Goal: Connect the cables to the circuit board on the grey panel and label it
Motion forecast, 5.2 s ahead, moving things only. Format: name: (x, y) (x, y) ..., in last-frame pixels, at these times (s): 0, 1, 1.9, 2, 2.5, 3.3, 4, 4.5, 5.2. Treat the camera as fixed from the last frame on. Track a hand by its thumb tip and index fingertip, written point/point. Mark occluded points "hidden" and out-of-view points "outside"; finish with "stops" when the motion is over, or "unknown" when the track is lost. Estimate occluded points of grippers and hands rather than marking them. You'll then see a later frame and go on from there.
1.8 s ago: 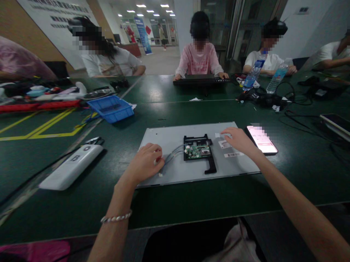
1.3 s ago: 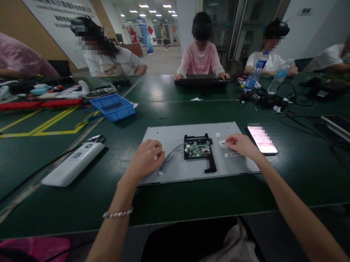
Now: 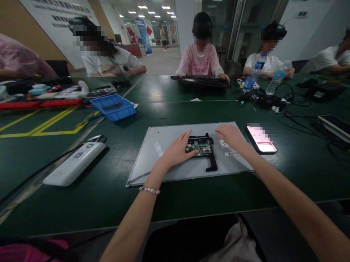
small square white tape piece: (218, 133) (196, 135) stops
short white tape strip: (235, 139) (235, 139) (234, 141) (232, 142) (215, 148) (213, 146) (215, 149) stops
long white tape strip: (159, 148) (159, 148) (159, 148) (159, 148) (159, 148) (159, 148) (159, 148) (159, 148) (171, 157)
left hand: (197, 151)/(193, 130) (197, 151)/(191, 132) (197, 151)/(192, 132) (196, 150)/(192, 132) (202, 149)/(210, 140) (207, 154)/(214, 151) (187, 138)/(191, 131) (160, 149)/(160, 141) (166, 150)/(168, 147)
right hand: (218, 132)/(215, 134) (196, 135)/(195, 136) (232, 145)/(231, 143) (233, 145)/(231, 143) (218, 148)/(215, 145) (216, 149)/(214, 148) (223, 145)/(219, 145) stops

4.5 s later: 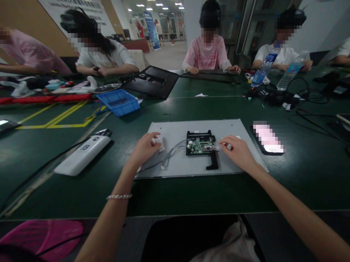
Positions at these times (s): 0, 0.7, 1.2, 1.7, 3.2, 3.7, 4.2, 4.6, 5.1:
short white tape strip: (217, 148) (217, 148) (217, 148) (217, 148) (235, 139) hidden hidden hidden hidden
long white tape strip: (159, 143) (170, 153) (173, 155) (173, 156) (172, 153) (172, 153) (172, 153) (172, 153) (169, 152)
left hand: (160, 145)/(162, 136) (166, 146)/(168, 143) (173, 158)/(171, 155) (176, 161)/(172, 156) (196, 127)/(199, 126) (193, 128)/(195, 128) (192, 124)/(191, 123) (177, 134)/(174, 130) (164, 148)/(166, 145)
right hand: (224, 146)/(219, 146) (224, 145)/(218, 145) (224, 145)/(218, 145) (224, 146)/(219, 145) (238, 141)/(231, 139) (235, 141)/(228, 141) (236, 140)/(230, 139) (232, 142)/(228, 138) (233, 144)/(229, 139)

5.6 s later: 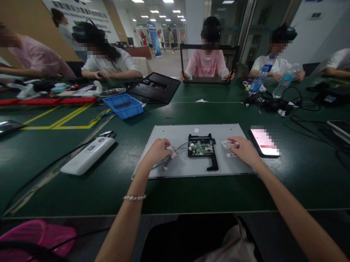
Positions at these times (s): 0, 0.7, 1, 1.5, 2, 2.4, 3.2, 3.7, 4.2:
small square white tape piece: (196, 130) (196, 130) (196, 130) (205, 131) (213, 131) (220, 131) (220, 133) (212, 135) (203, 137)
long white tape strip: (172, 152) (164, 149) (162, 149) (161, 145) stops
left hand: (169, 151)/(170, 147) (162, 141)/(163, 141) (167, 138)/(167, 132) (198, 130)/(198, 130) (213, 125)/(213, 127) (219, 133)/(217, 132) (193, 157)/(195, 131) stops
right hand: (232, 146)/(228, 139) (232, 146)/(228, 140) (232, 146)/(228, 141) (231, 145)/(228, 141) (232, 144)/(228, 140) (232, 144)/(228, 140) (220, 135)/(219, 135) (205, 133)/(202, 134) (203, 138)/(201, 138)

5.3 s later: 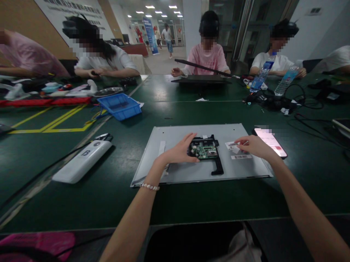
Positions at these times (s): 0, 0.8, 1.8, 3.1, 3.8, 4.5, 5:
short white tape strip: (237, 143) (226, 148) (221, 148) (222, 153) stops
long white tape strip: (162, 148) (162, 148) (162, 148) (160, 152) (174, 159) (178, 160) (177, 159)
left hand: (197, 161)/(197, 133) (199, 161)/(198, 133) (218, 156)/(222, 154) (165, 146)/(167, 142) (170, 149)/(170, 149) (178, 164)/(176, 157) (178, 164)/(175, 157)
right hand: (239, 146)/(235, 145) (231, 147)/(227, 146) (224, 150)/(221, 149) (197, 167)/(190, 168) (191, 177)/(183, 159) (185, 194)/(181, 173) (222, 146)/(218, 142)

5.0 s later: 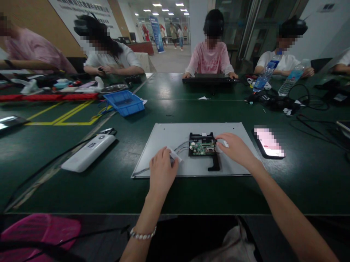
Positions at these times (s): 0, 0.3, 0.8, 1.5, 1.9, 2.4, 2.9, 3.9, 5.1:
small square white tape piece: (204, 134) (204, 134) (204, 134) (204, 134) (204, 134) (205, 134) (222, 130) (223, 133) hidden
short white tape strip: (218, 150) (218, 149) (217, 148) (238, 139) (235, 140) stops
long white tape strip: (174, 155) (175, 154) (172, 151) (168, 147) (161, 143) stops
left hand: (175, 160)/(173, 153) (181, 159)/(179, 153) (180, 163)/(182, 155) (170, 153)/(174, 150) (162, 155)/(165, 152) (163, 155)/(167, 152) (164, 155)/(168, 153) (198, 138)/(198, 126) (192, 156)/(195, 130)
right hand: (218, 144)/(215, 140) (221, 150)/(218, 145) (220, 150)/(218, 149) (235, 140)/(234, 140) (230, 137)/(227, 134) (206, 136)/(203, 134) (223, 131)/(219, 131) (232, 142)/(231, 142) (213, 130)/(210, 130)

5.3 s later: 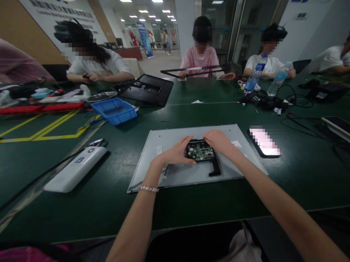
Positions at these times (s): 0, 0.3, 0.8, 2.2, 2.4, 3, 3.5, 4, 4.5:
short white tape strip: (237, 144) (237, 144) (237, 144) (219, 151) stops
long white tape strip: (159, 151) (159, 151) (159, 151) (159, 151) (159, 151) (159, 151) (161, 152) (162, 154) (170, 164)
left hand: (194, 163)/(193, 136) (193, 163)/(194, 136) (195, 165)/(195, 135) (213, 156)/(221, 154) (212, 158)/(219, 156) (213, 158)/(219, 154) (177, 139)/(178, 134) (163, 151)/(165, 146) (167, 150)/(167, 151)
right hand: (206, 139)/(205, 141) (206, 140)/(205, 143) (228, 141)/(222, 138) (220, 151)/(218, 151) (219, 152)/(218, 152) (222, 151)/(218, 149) (225, 146)/(221, 146) (221, 150)/(215, 150) (219, 150)/(213, 149)

